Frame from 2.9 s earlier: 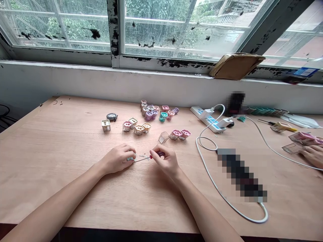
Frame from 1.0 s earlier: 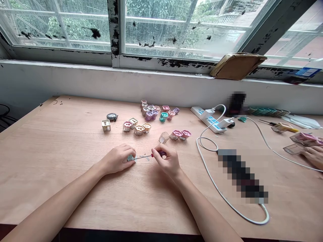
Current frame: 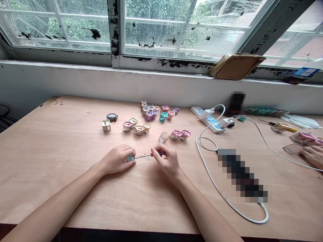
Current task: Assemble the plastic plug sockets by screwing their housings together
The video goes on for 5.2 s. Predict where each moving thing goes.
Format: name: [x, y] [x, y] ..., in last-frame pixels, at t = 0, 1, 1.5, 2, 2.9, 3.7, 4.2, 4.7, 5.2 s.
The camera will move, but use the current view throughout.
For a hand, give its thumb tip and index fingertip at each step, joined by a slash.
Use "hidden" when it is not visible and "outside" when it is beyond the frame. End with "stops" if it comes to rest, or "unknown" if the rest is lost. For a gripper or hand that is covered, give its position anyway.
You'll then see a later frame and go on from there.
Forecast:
right hand: [152, 149]/[153, 156] [152, 149]/[153, 156] [152, 149]/[152, 157] [152, 149]/[153, 156] [151, 150]/[152, 157] [150, 156]/[150, 159] [147, 154]/[148, 156] [150, 151]/[151, 155] [151, 152]/[152, 156]

